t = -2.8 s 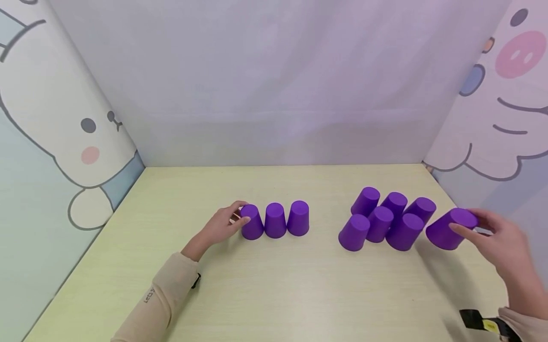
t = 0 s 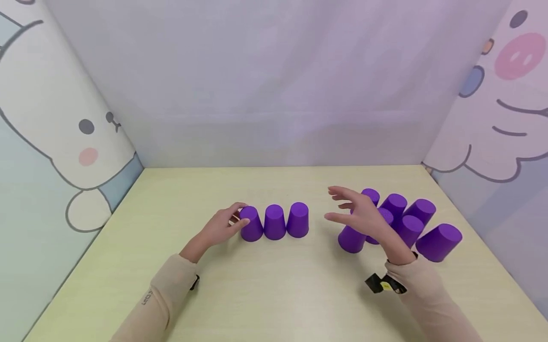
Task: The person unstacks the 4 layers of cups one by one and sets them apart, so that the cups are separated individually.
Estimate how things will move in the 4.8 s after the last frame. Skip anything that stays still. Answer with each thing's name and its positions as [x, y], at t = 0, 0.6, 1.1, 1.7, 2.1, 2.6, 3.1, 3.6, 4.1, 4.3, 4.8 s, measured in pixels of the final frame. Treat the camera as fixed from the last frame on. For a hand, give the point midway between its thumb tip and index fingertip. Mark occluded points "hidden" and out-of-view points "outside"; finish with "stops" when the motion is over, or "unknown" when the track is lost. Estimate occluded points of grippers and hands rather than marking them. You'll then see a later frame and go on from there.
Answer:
purple plastic cup: [298, 220] [298, 220] [298, 220] [297, 220] [298, 216] [305, 213] [318, 217] [334, 227] [360, 235] [376, 238] [405, 242]
right hand: [330, 203] [309, 209] [305, 212] [299, 214] [300, 210] [306, 206] [324, 210] [342, 220] [371, 228] [389, 231] [423, 237]

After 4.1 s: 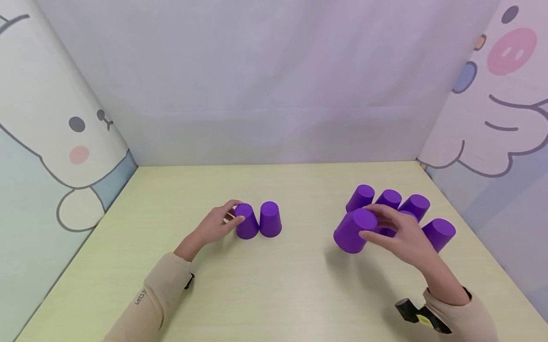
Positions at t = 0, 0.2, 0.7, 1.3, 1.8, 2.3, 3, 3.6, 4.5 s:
purple plastic cup: [355, 231] [370, 234] [400, 238] [418, 250] [420, 253] stops
right hand: [366, 224] [383, 226] [417, 232] [432, 242] [435, 246] [432, 226] [355, 205] [307, 202] [272, 208]

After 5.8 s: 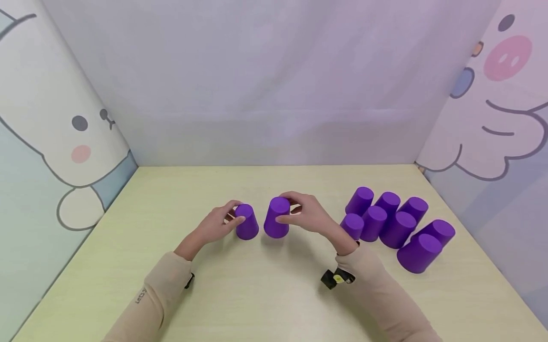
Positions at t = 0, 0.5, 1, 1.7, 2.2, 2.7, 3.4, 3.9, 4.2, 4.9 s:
purple plastic cup: [277, 218] [291, 217] [312, 219] [353, 225] [385, 230] [391, 245] [383, 251] stops
purple plastic cup: [247, 221] [247, 221] [247, 221] [247, 221] [247, 221] [247, 221] [249, 220] [269, 215] [287, 211] [317, 210]
left hand: [243, 215] [243, 215] [243, 215] [243, 214] [243, 215] [243, 214] [247, 213] [268, 206] [285, 202] [320, 203]
right hand: [276, 212] [292, 210] [317, 213] [363, 219] [397, 226] [402, 240] [391, 248] stops

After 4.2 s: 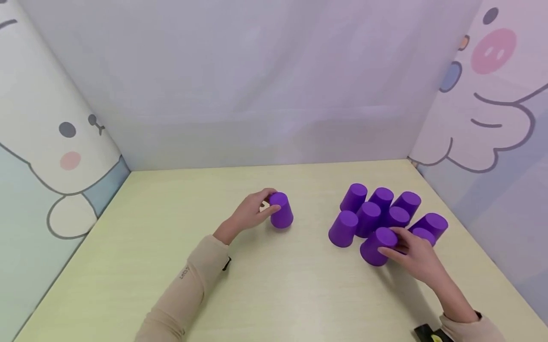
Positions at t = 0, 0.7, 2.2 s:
purple plastic cup: [281, 211] [311, 209] [331, 207]
left hand: [279, 202] [314, 201] [336, 198]

